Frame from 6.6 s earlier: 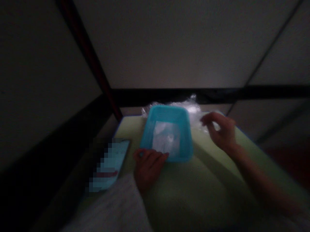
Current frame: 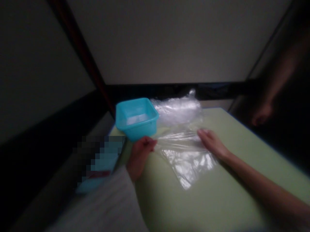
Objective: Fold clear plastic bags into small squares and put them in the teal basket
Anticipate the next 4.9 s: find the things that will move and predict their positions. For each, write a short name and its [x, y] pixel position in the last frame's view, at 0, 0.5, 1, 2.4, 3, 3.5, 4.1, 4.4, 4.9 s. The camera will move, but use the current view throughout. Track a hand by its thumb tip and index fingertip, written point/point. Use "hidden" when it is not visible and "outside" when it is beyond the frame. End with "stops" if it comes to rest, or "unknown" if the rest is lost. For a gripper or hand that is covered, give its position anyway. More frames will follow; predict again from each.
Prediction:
clear plastic bag: [185, 153] [187, 155] [186, 152] [182, 159] [190, 171] [192, 175] [193, 175] [195, 176] [193, 178]
left hand: [157, 143]/[153, 146] [162, 146]/[153, 154] [158, 144]/[152, 146] [185, 187]/[194, 177] outside/[210, 218] [196, 212]/[203, 181] outside/[217, 216] [188, 197]/[192, 177] [158, 154]/[158, 156]
right hand: [197, 130]/[203, 142] [197, 134]/[201, 143] [196, 133]/[202, 141] [192, 143]/[190, 147] [190, 149]/[183, 138] [182, 161]/[171, 148] unknown

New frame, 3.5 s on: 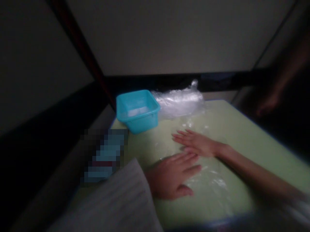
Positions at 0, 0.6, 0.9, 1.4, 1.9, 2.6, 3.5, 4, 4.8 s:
clear plastic bag: [194, 164] [194, 165] [197, 166] [194, 168] [194, 165] [191, 162] [192, 163] [184, 160] [184, 159]
left hand: [196, 198]/[204, 170] outside/[217, 201] [189, 184]/[194, 166] [160, 145]/[160, 147] [166, 142]/[170, 137] [177, 153]/[184, 141] [186, 160]/[192, 148] [205, 219]/[216, 188] [209, 231]/[216, 192]

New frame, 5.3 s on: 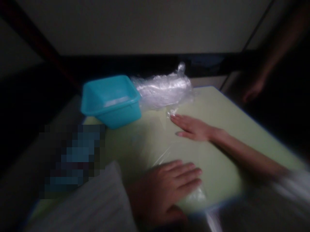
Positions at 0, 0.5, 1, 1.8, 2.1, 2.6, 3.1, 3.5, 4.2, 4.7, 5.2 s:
clear plastic bag: [169, 155] [169, 156] [170, 153] [171, 153] [172, 155] [176, 152] [182, 149] stops
left hand: [192, 229]/[205, 186] [192, 225]/[205, 185] [193, 226]/[204, 185] outside/[203, 182] outside/[204, 186] [183, 212]/[195, 184] [174, 169]/[174, 143] [175, 172]/[177, 147] [148, 138]/[149, 140] [151, 137]/[152, 137] [162, 155]/[169, 139]

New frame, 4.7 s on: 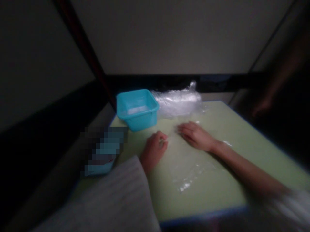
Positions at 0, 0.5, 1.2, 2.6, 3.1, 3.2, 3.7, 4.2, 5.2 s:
clear plastic bag: [193, 153] [193, 153] [194, 153] [196, 153] [195, 154] [194, 153] [189, 153] [187, 148] [185, 149]
left hand: [165, 141]/[166, 141] [174, 158]/[181, 144] [175, 160]/[181, 143] [172, 157]/[177, 154] [178, 167]/[182, 168] [178, 168]/[183, 169] [182, 178]/[188, 176] [199, 207]/[207, 182] [196, 196]/[202, 176]
right hand: [184, 137]/[176, 133] [196, 129]/[185, 121] [201, 124]/[192, 114] [219, 164]/[214, 162] [219, 168]/[213, 172] [222, 165]/[213, 169] [216, 152]/[206, 153] [208, 137]/[199, 134] [201, 152]/[200, 152]

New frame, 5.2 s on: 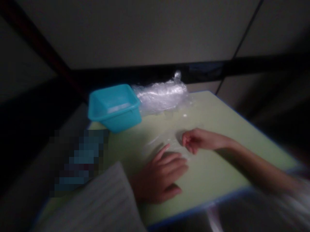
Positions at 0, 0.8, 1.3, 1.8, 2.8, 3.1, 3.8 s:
clear plastic bag: [172, 147] [171, 146] [170, 147] [176, 146] [180, 156] [180, 161] [181, 166]
left hand: [184, 193]/[190, 172] [191, 198]/[196, 163] [186, 209]/[193, 168] [176, 200]/[184, 171] [175, 199]/[185, 184] [184, 220]/[193, 195] [161, 155]/[164, 136]
right hand: [188, 148]/[186, 148] [190, 145]/[185, 143] [190, 144]/[184, 143] [190, 127]/[189, 127] [184, 131]/[177, 128] [180, 135]/[173, 131] [190, 128]/[180, 123]

